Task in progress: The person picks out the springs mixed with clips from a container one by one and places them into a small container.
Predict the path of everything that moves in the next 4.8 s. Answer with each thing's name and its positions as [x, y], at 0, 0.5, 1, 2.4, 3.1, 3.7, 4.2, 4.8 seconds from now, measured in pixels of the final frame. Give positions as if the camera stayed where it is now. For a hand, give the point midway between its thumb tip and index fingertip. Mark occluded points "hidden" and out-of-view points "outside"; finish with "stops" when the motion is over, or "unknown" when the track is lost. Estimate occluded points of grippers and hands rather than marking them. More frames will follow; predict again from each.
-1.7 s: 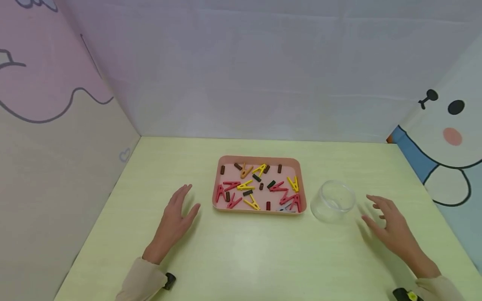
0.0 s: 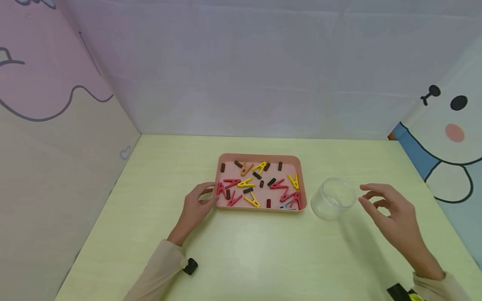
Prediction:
right hand: [360, 195] [348, 191] [329, 191] [300, 194] [288, 194] [281, 195] [275, 197] [271, 200]

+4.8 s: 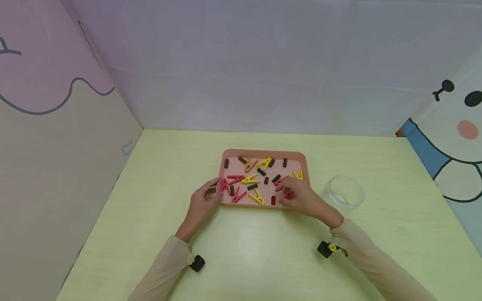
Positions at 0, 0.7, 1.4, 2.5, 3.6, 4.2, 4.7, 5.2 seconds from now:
small red spring: [273, 200] [273, 200] [273, 198] [276, 192] [280, 191] [288, 191] [298, 189] [309, 189]
right hand: [276, 197] [270, 199] [269, 200] [273, 193] [278, 194] [285, 195] [296, 194] [309, 192]

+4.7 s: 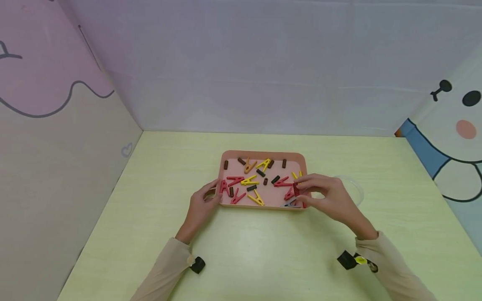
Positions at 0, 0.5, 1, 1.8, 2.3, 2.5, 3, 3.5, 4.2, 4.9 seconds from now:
small red spring: [296, 190] [307, 189] [318, 189] [328, 186] [333, 186] [335, 186] [336, 187] [336, 188] [336, 190] [319, 194]
right hand: [295, 195] [308, 193] [317, 192] [328, 191] [333, 190] [335, 190] [335, 191] [334, 192] [334, 192] [333, 184]

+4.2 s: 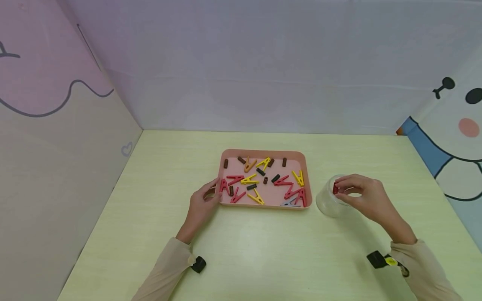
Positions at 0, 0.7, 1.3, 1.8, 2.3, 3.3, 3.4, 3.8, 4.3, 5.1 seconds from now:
small red spring: [336, 189] [319, 193] stops
right hand: [335, 191] [333, 183] [323, 179] [314, 179] [304, 180] [283, 178] [282, 178] [274, 179] [268, 179] [261, 180]

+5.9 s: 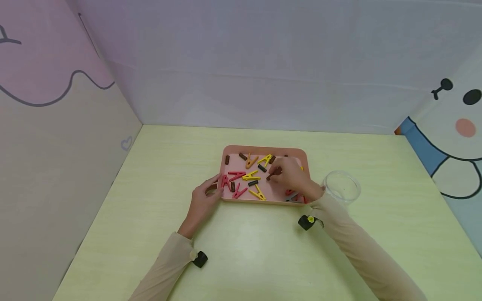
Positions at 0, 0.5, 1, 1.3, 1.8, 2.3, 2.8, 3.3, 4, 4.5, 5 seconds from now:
small brown spring: [269, 177] [272, 177] [275, 176] [277, 177] [285, 175] [295, 174] [303, 174] [311, 174] [324, 173] [332, 175] [336, 177]
right hand: [268, 177] [273, 178] [277, 178] [281, 177] [287, 176] [299, 174] [308, 174] [317, 174] [330, 174] [338, 175] [340, 177]

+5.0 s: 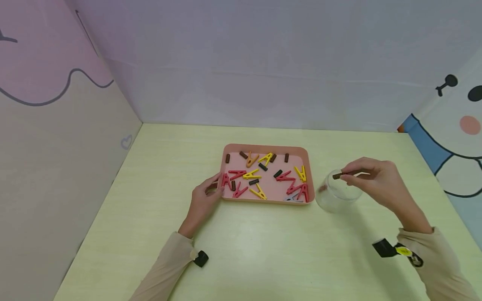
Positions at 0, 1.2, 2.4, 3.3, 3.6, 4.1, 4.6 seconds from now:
small brown spring: [337, 176] [333, 191] stops
right hand: [341, 176] [328, 177] [290, 170] [269, 174] [264, 174] [258, 176] [253, 178]

